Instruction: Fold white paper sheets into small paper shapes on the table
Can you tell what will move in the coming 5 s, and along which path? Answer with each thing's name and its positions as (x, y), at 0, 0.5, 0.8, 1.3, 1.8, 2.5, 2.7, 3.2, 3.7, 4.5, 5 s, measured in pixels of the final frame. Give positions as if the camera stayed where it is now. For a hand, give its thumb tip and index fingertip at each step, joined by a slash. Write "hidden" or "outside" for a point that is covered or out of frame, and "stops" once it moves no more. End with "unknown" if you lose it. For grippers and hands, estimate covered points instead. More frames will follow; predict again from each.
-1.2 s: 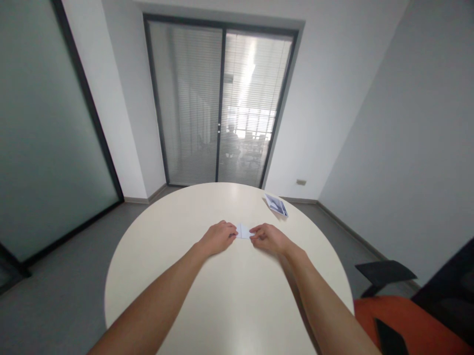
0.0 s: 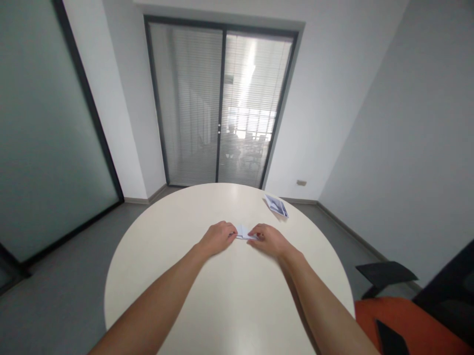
left hand: (235, 234)/(236, 236) (239, 233)/(240, 233) (240, 230)/(243, 227) (235, 230)/(240, 214) (234, 232)/(245, 229) (235, 237)/(244, 237) (237, 237)/(241, 238) (236, 237)/(237, 229) (234, 229)/(236, 221) (240, 227)/(239, 232) (240, 237)/(242, 226)
right hand: (250, 241)/(249, 237) (248, 236)/(244, 234) (250, 230)/(245, 229) (252, 223)/(251, 222) (253, 228)/(248, 226) (248, 231)/(248, 229) (246, 236)/(247, 228) (245, 238)/(244, 228) (247, 234)/(245, 216) (245, 227)/(243, 230) (248, 228)/(247, 230)

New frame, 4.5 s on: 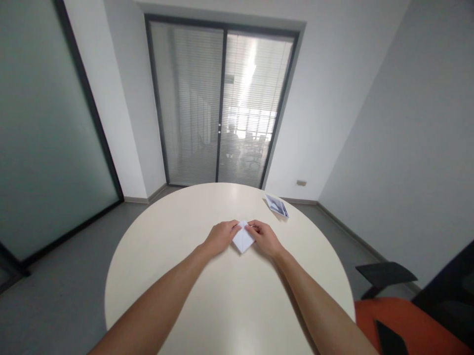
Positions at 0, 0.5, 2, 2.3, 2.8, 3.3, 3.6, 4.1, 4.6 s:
left hand: (240, 227)/(239, 232) (240, 237)/(242, 226) (239, 239)/(239, 228) (236, 237)/(236, 234) (239, 239)/(239, 238) (237, 238)/(239, 233) (238, 232)/(238, 221) (239, 222)/(241, 222) (241, 223)/(243, 225)
right hand: (245, 227)/(243, 230) (248, 228)/(247, 230) (244, 240)/(242, 232) (248, 236)/(249, 232) (247, 235)/(254, 237) (246, 236)/(249, 231) (247, 229)/(246, 225) (247, 225)/(244, 222) (247, 223)/(245, 223)

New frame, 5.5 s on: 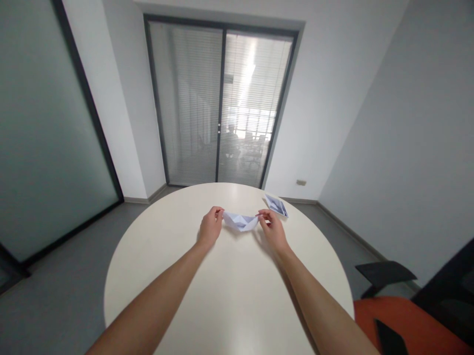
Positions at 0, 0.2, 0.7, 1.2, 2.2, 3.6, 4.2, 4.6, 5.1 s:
white folded paper boat: (241, 222) (240, 219) (241, 219) (245, 224) (245, 228) (242, 233) stops
left hand: (222, 212)/(224, 212) (218, 210)/(220, 211) (220, 211)/(222, 212) (229, 213)/(232, 214) (240, 231)/(245, 224) (234, 229)/(240, 228) (238, 237)/(240, 231) stops
right hand: (260, 216)/(259, 213) (262, 216)/(261, 213) (262, 222)/(259, 214) (247, 236)/(248, 213) (247, 231)/(244, 220) (248, 231)/(243, 225) (248, 233)/(244, 229) (245, 236)/(239, 234) (244, 238)/(240, 235)

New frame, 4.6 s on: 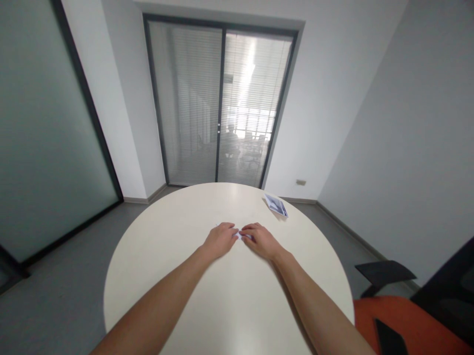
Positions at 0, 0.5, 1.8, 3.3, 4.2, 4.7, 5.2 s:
white folded paper boat: (239, 235) (239, 235) (240, 234) (240, 231) (243, 230) (240, 222) (245, 210)
left hand: (237, 236)/(239, 232) (237, 237)/(239, 234) (236, 236)/(238, 234) (228, 231)/(227, 228) (231, 231)/(232, 223) (228, 231)/(227, 213) (228, 230)/(223, 214)
right hand: (244, 237)/(238, 235) (243, 239)/(239, 236) (245, 238)/(241, 236) (256, 235)/(253, 235) (255, 235)/(256, 230) (254, 228)/(251, 221) (263, 215)/(260, 212)

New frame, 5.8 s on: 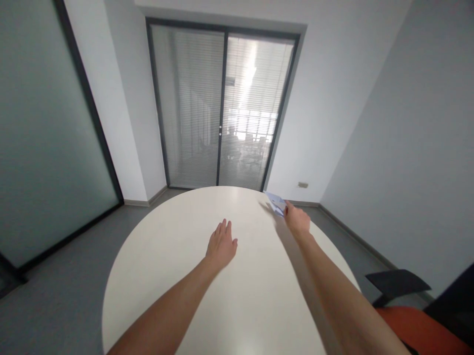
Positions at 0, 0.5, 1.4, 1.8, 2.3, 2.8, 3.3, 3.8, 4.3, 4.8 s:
white folded paper boat: (276, 204) (277, 204) (286, 212) (286, 212) (286, 212) (285, 205) (271, 195) (249, 198) (247, 202) (249, 205)
left hand: (234, 239)/(230, 223) (234, 239)/(231, 223) (239, 243)/(238, 232) (244, 246)/(240, 233) (244, 245)/(241, 233) (247, 232)/(242, 226) (254, 216)/(252, 210) (246, 203)/(244, 199) (243, 198)/(238, 196) (235, 201)/(235, 194)
right hand: (286, 208)/(286, 203) (282, 211)/(282, 212) (248, 242)/(250, 228) (249, 248)/(250, 232) (250, 247)/(251, 231) (289, 214)/(295, 213) (283, 203)/(283, 208) (261, 208)/(259, 207) (261, 210)/(256, 211) (266, 211)/(262, 212)

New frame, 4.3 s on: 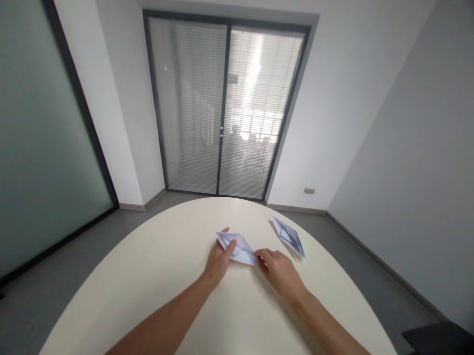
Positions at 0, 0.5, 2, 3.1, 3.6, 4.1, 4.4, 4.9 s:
white folded paper boat: (238, 248) (240, 256) (249, 292) (257, 310) (252, 303) (255, 306) (252, 307) (241, 298)
left hand: (233, 239)/(228, 230) (222, 243)/(222, 230) (224, 284)/(225, 281) (236, 316)/(246, 316) (227, 294)/(230, 301) (225, 282)/(228, 280) (220, 274)/(221, 278) (218, 270)/(219, 272)
right hand: (259, 259)/(252, 257) (266, 266)/(260, 265) (281, 293)/(274, 284) (271, 302)/(264, 297) (276, 291)/(270, 288) (289, 277)/(284, 275) (284, 277)/(282, 275) (260, 294)/(262, 274)

